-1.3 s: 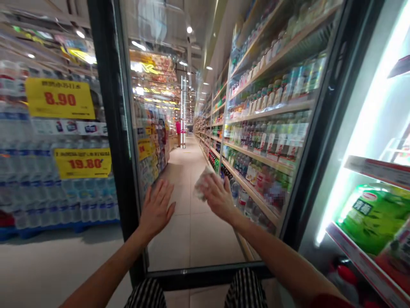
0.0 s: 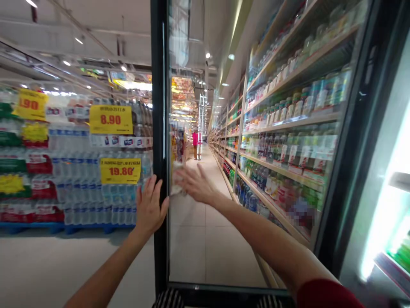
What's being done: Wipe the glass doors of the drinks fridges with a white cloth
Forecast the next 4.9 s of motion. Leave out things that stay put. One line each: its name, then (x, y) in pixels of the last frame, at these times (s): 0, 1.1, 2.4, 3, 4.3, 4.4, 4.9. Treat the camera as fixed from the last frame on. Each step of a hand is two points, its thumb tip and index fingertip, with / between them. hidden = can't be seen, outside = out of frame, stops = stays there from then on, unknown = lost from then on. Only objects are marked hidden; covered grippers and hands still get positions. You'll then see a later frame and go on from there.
white cloth: (179, 181) (266, 151) (319, 181) (265, 196) (250, 189) (249, 185) (215, 162)
left hand: (168, 195)/(162, 178) (211, 154)/(207, 138) (231, 178)/(232, 160) (235, 195)/(237, 179) (247, 214)/(254, 199) (255, 208)/(259, 191) (234, 180)/(234, 166)
right hand: (186, 183)/(176, 176) (274, 159)/(269, 148) (296, 189)/(296, 177) (273, 204)/(271, 192) (250, 202)/(251, 189) (249, 202)/(255, 188) (277, 191)/(285, 177)

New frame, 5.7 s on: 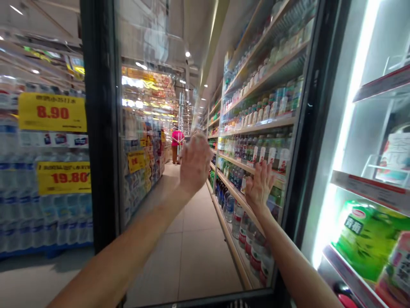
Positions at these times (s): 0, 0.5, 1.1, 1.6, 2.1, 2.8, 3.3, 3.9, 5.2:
white cloth: (198, 144) (215, 179) (145, 150) (154, 173) (198, 227) (179, 209) (206, 187) (225, 149) (267, 224)
left hand: (211, 169)/(216, 154) (209, 178)/(219, 169) (171, 171)/(169, 156) (169, 192)/(169, 178) (188, 230)/(200, 223) (171, 217)/(181, 208) (201, 193)/(213, 187) (223, 164)/(231, 153) (264, 225)/(270, 223)
right hand: (250, 179)/(258, 164) (248, 180)/(256, 165) (248, 180)/(256, 166) (247, 182)/(255, 167) (243, 188)/(251, 173) (242, 188)/(250, 173) (242, 188)/(250, 174) (259, 189)/(267, 174) (302, 208)/(311, 193)

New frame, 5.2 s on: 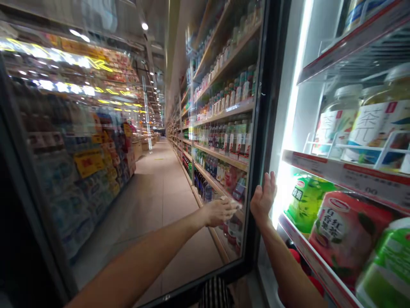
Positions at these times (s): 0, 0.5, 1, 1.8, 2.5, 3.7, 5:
white cloth: (232, 206) (212, 188) (175, 171) (92, 199) (55, 146) (155, 144) (155, 157)
left hand: (229, 208)/(235, 205) (207, 201)/(217, 193) (173, 195)/(185, 184) (96, 222)/(107, 208) (85, 180)/(92, 161) (153, 160)/(162, 147) (152, 175)/(147, 148)
right hand: (259, 187)/(266, 173) (236, 189)/(240, 175) (213, 186)/(215, 171) (176, 194)/(170, 178) (176, 182)/(171, 164) (201, 177)/(200, 161) (150, 167)/(154, 145)

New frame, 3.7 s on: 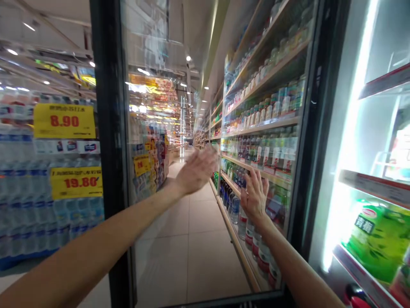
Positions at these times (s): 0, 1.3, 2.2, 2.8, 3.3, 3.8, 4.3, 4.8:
white cloth: (211, 157) (209, 167) (285, 166) (228, 186) (221, 201) (231, 212) (254, 217) (252, 219)
left hand: (209, 170)/(216, 159) (205, 182)/(207, 160) (198, 176)/(197, 158) (203, 199)/(204, 183) (205, 208)/(207, 192) (205, 210)/(207, 194) (201, 223)/(204, 207) (189, 231)/(194, 217)
right hand: (244, 189)/(245, 173) (204, 175)/(209, 157) (264, 167)/(271, 155) (231, 194)/(231, 180) (225, 205)/(225, 190) (232, 218)/(230, 205) (248, 227)/(250, 213) (245, 227)/(247, 213)

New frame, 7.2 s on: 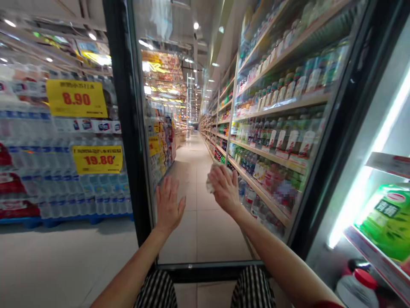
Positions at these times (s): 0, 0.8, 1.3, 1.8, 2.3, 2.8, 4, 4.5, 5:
white cloth: (215, 179) (311, 136) (308, 121) (317, 126) (266, 116) (221, 150) (234, 143) (171, 119) (171, 114)
left hand: (183, 198)/(178, 182) (196, 142)/(190, 121) (196, 140)/(190, 118) (196, 142)/(190, 121) (196, 145)/(190, 123) (198, 145)/(191, 124) (241, 164)/(242, 140) (189, 128)/(178, 114) (189, 133)/(185, 116)
right hand: (212, 193)/(205, 184) (289, 139)/(296, 125) (293, 124)/(302, 109) (302, 130)/(309, 117) (261, 131)/(263, 114) (232, 152)/(227, 138) (226, 159)/(227, 141) (254, 165)/(258, 149) (252, 166)/(255, 151)

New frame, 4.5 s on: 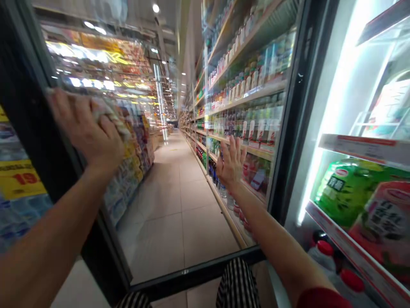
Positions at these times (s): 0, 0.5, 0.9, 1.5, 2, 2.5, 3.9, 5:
white cloth: (96, 112) (96, 105) (95, 113) (167, 178) (142, 177) (119, 183) (195, 169) (209, 153)
left hand: (127, 123)/(111, 106) (134, 129)/(121, 107) (136, 140)/(128, 116) (159, 185)/(168, 173) (154, 192)/(157, 179) (144, 204)/(143, 191) (196, 190)/(206, 180) (210, 172)/(212, 152)
right hand: (221, 159)/(222, 141) (219, 160)/(220, 144) (219, 160)/(220, 144) (216, 164)/(219, 147) (213, 168)/(217, 151) (213, 172)/(217, 154) (230, 193)/(230, 177) (219, 183)/(217, 166)

